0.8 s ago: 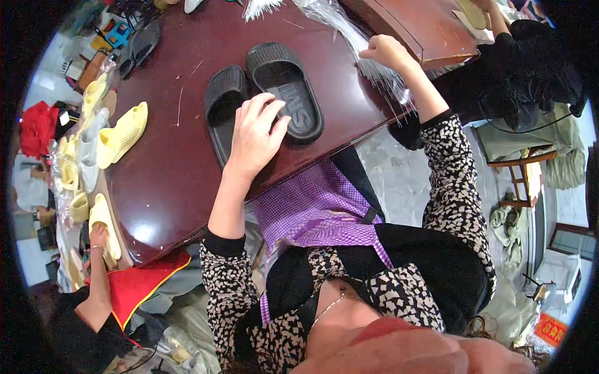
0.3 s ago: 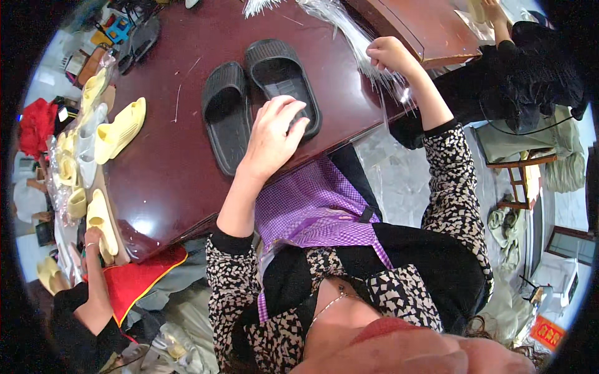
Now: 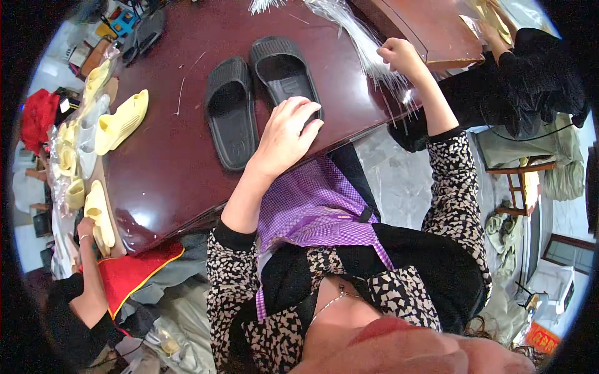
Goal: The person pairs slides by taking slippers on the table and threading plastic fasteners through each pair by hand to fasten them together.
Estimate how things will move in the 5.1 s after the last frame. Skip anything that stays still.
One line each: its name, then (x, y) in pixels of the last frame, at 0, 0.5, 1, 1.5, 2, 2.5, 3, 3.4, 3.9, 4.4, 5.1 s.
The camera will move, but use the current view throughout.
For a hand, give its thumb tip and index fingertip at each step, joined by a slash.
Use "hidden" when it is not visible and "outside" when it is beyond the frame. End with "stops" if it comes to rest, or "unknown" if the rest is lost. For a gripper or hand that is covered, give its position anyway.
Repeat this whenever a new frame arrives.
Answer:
thin clear plastic fastener: hidden hidden hidden (380, 18) (311, 84) (261, 145) (263, 150) (279, 147) (282, 164) (274, 155) (274, 98)
right hand: (379, 50)/(380, 52) (371, 46)/(373, 53) (365, 36)/(372, 42) (381, 18)/(379, 21) (324, 83)/(320, 77) (362, 113)/(361, 108) (339, 127)/(323, 109) (299, 136)/(291, 129) (307, 153)/(301, 145) (299, 150)/(298, 144) (301, 55)/(300, 58)

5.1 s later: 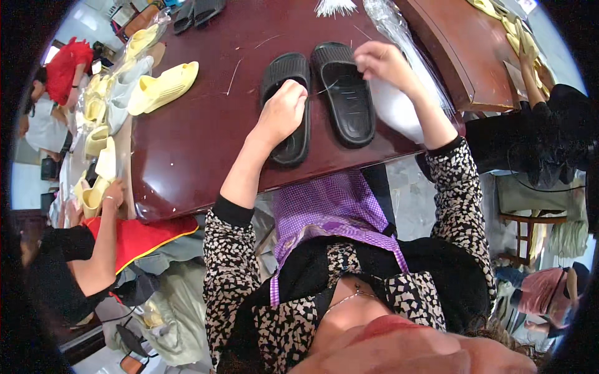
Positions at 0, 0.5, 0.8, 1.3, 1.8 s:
thin clear plastic fastener: (324, 90) (332, 90) (336, 91) stops
thin clear plastic fastener: (352, 47) (353, 37) (314, 33) (308, 52) (305, 51)
left hand: (305, 98)/(304, 96) (312, 96)/(312, 89) (321, 95)/(320, 86) (332, 95)/(334, 86) (326, 105)/(328, 104)
right hand: (357, 57)/(354, 59) (352, 42)/(359, 42) (323, 40)/(320, 41) (316, 55)/(315, 56) (312, 54)/(313, 55)

